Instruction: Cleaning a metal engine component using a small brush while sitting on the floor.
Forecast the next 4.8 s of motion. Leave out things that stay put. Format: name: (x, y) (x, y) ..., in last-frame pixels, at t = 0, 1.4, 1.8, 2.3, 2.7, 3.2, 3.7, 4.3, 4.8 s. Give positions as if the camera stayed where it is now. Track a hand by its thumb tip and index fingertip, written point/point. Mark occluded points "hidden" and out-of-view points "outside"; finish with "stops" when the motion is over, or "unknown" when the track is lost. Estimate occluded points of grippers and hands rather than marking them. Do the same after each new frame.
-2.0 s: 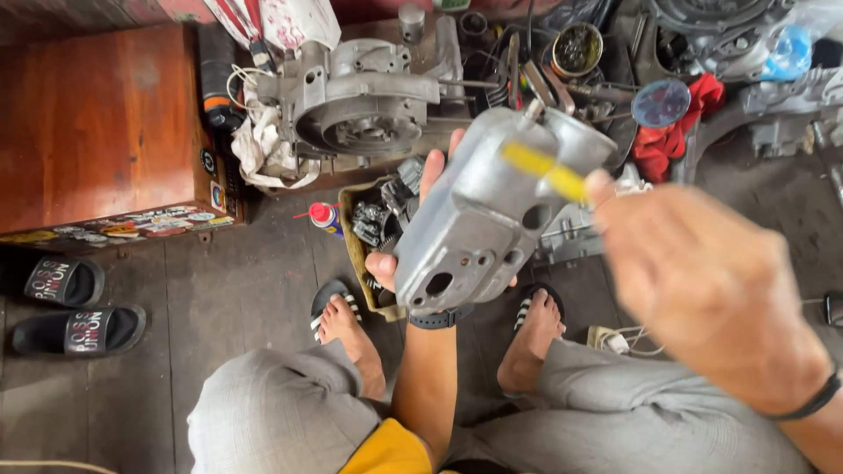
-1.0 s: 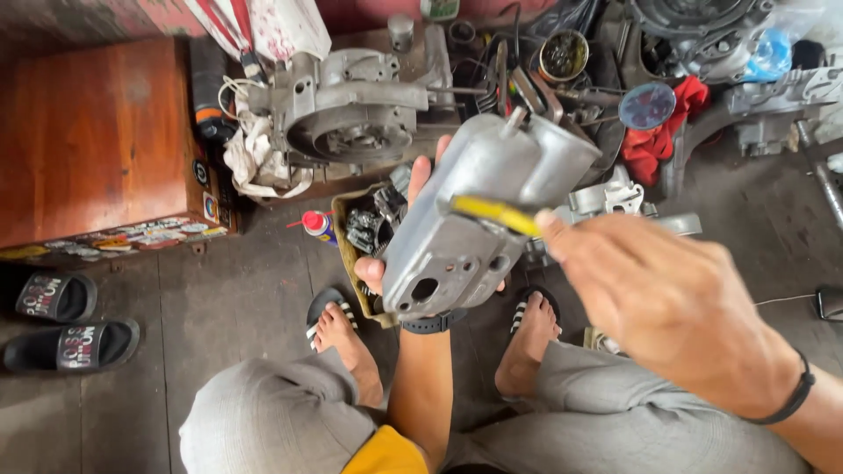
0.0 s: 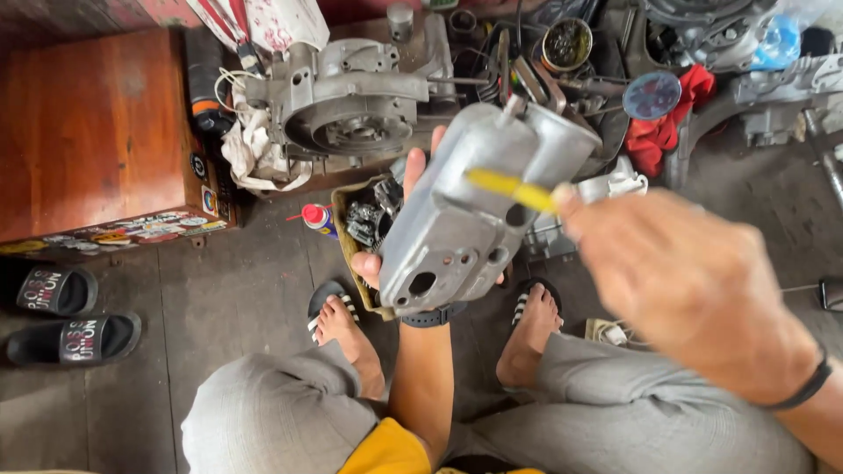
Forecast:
small yellow brush: (527, 194) (524, 195) (524, 194) (510, 205) (554, 165) (556, 155) (564, 167) (520, 206) (518, 219)
right hand: (591, 225)/(570, 209) (573, 206)/(561, 197) (577, 229)/(555, 196) (571, 243)/(548, 203) (608, 205)/(589, 172) (606, 188)/(596, 161) (617, 201)/(606, 174) (588, 246)/(563, 208) (582, 256)/(558, 217)

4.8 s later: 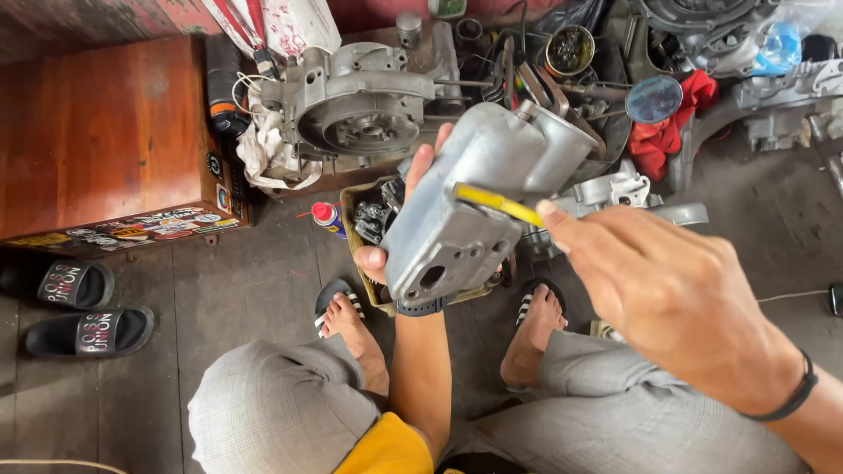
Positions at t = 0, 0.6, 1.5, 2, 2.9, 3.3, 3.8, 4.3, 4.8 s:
small yellow brush: (515, 209) (539, 174) (535, 172) (545, 159) (523, 181) (513, 201) (506, 203) (513, 197) (514, 192)
right hand: (577, 245)/(553, 207) (588, 211)/(570, 174) (583, 200)/(576, 182) (597, 186)/(585, 162) (579, 203)/(560, 184) (569, 236)/(544, 200) (563, 236)/(543, 203) (564, 229)/(545, 198) (567, 218)/(545, 193)

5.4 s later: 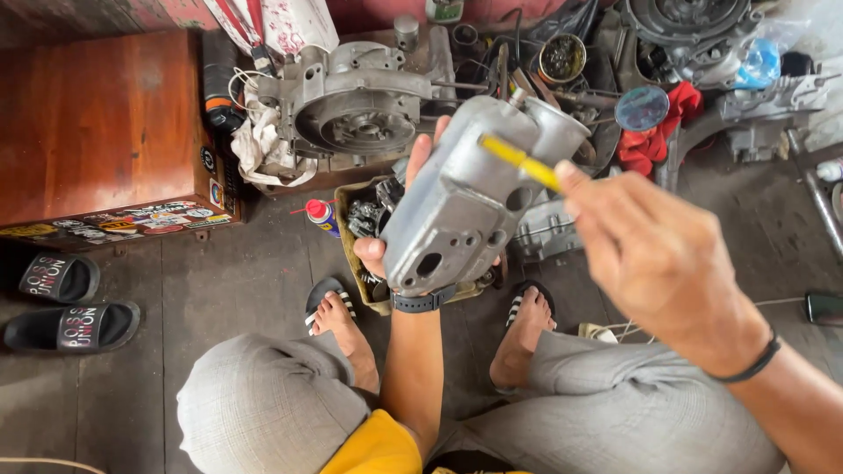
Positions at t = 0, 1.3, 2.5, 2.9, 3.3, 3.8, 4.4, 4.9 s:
small yellow brush: (535, 169) (504, 200) (523, 180) (523, 186) (542, 156) (538, 166) (498, 203) (500, 195)
right hand: (574, 201)/(567, 174) (557, 234)/(542, 205) (576, 202)/(569, 194) (570, 219)/(553, 191) (590, 188)/(578, 159) (582, 193)/(575, 173) (556, 237)/(527, 203) (552, 226)/(531, 195)

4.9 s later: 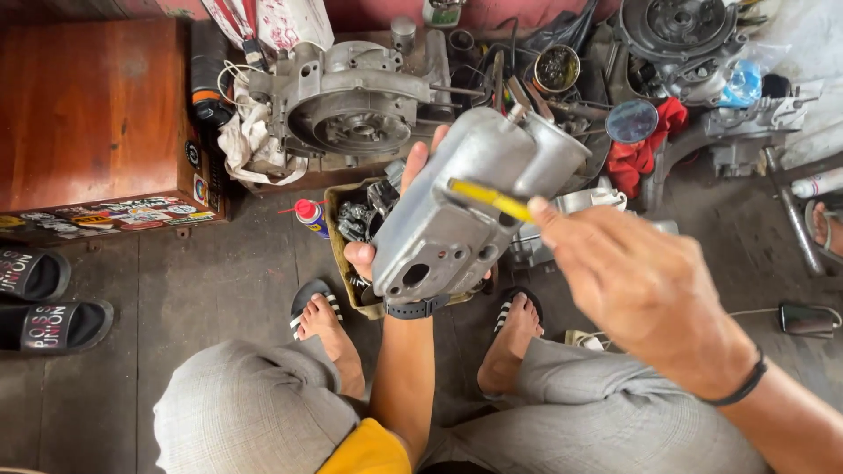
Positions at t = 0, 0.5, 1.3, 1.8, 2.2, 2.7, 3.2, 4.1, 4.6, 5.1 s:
silver metal engine housing: (461, 207) (457, 205) (461, 202) (470, 214) (480, 211) (487, 213) (491, 220) (493, 218) (507, 219) (520, 208)
small yellow brush: (507, 204) (511, 205) (536, 176) (523, 205) (566, 180) (567, 196) (531, 219) (543, 219) stops
left hand: (365, 252)/(422, 147) (364, 252)/(417, 147) (374, 261)/(423, 143) (385, 271)/(436, 154) (400, 277)/(456, 155) (418, 284)/(468, 158) (417, 293)/(471, 164) (421, 287)/(477, 164) (448, 288)/(493, 169) (466, 293)/(506, 158)
right hand: (559, 238)/(540, 206) (555, 231)/(544, 214) (576, 205)/(571, 187) (575, 243)/(564, 232) (619, 216)/(604, 188) (621, 224)/(610, 205) (594, 266)/(568, 216) (598, 257)/(575, 215) (605, 251)/(583, 213) (607, 256)/(578, 216)

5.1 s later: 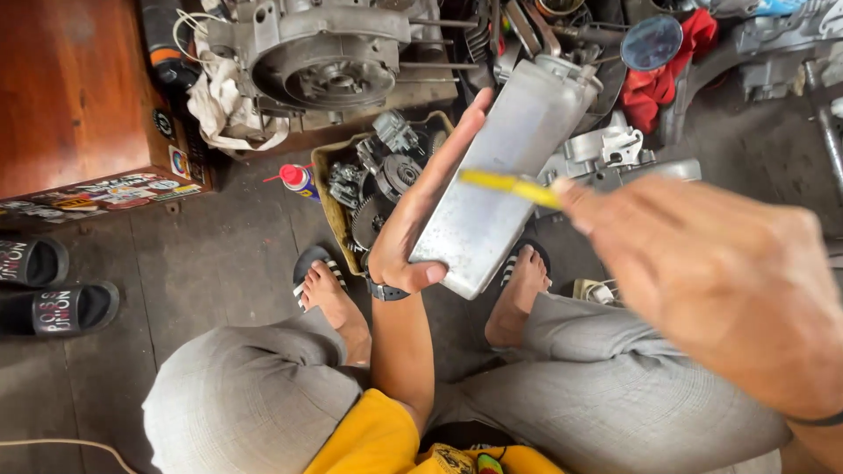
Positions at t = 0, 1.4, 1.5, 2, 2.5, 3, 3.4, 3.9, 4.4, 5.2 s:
silver metal engine housing: (503, 178) (467, 189) (469, 184) (464, 186) (458, 182) (448, 190) (447, 169) (448, 183) (468, 190) (444, 158)
small yellow brush: (529, 191) (517, 184) (557, 141) (552, 151) (507, 177) (496, 178) (508, 158) (497, 207) (496, 214) (486, 202)
left hand: (449, 276)/(485, 122) (409, 277)/(447, 133) (408, 273)/(450, 128) (402, 277)/(442, 134) (388, 266)/(427, 116) (364, 252)/(407, 97) (347, 238)/(399, 94) (348, 239)/(402, 114) (365, 236)/(421, 120) (350, 227)/(395, 92)
right hand: (604, 226)/(569, 183) (587, 220)/(558, 176) (621, 172)/(599, 137) (610, 179)/(604, 179) (563, 215)/(544, 175) (556, 211)/(532, 177) (552, 190)/(556, 194) (560, 247)/(532, 208) (556, 250)/(525, 206) (548, 233)/(517, 195)

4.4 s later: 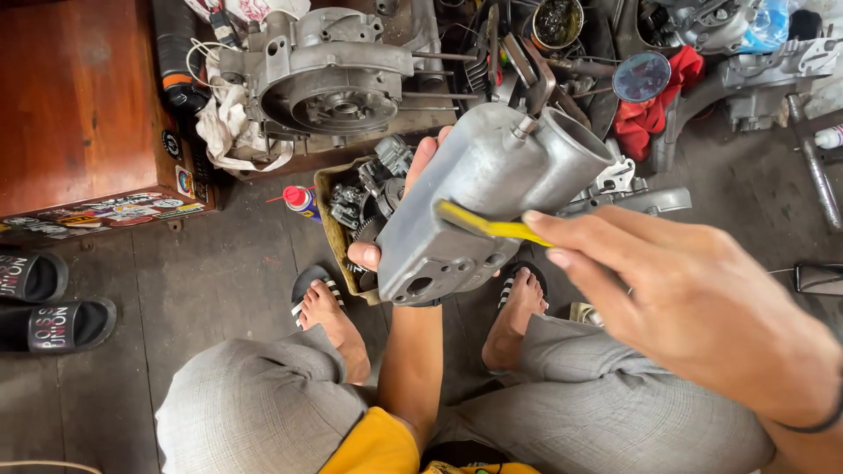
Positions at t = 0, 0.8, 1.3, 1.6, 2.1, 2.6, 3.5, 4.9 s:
silver metal engine housing: (477, 204) (454, 171) (459, 148) (459, 155) (461, 165) (459, 168) (477, 175) (456, 163)
small yellow brush: (508, 229) (499, 217) (486, 190) (483, 186) (491, 188) (507, 155) (512, 197) (477, 192)
left hand: (374, 246)/(433, 134) (361, 238)/(406, 106) (370, 219)/(408, 94) (366, 220)/(409, 101) (385, 239)/(418, 102) (375, 234)/(419, 103) (411, 249)/(448, 113) (375, 234)/(405, 108)
right hand: (567, 267)/(537, 223) (559, 249)/(529, 212) (539, 216)/(471, 178) (533, 198)/(475, 170) (558, 205)/(480, 181) (494, 164)/(498, 157) (470, 216)/(513, 196) (464, 194)/(504, 199)

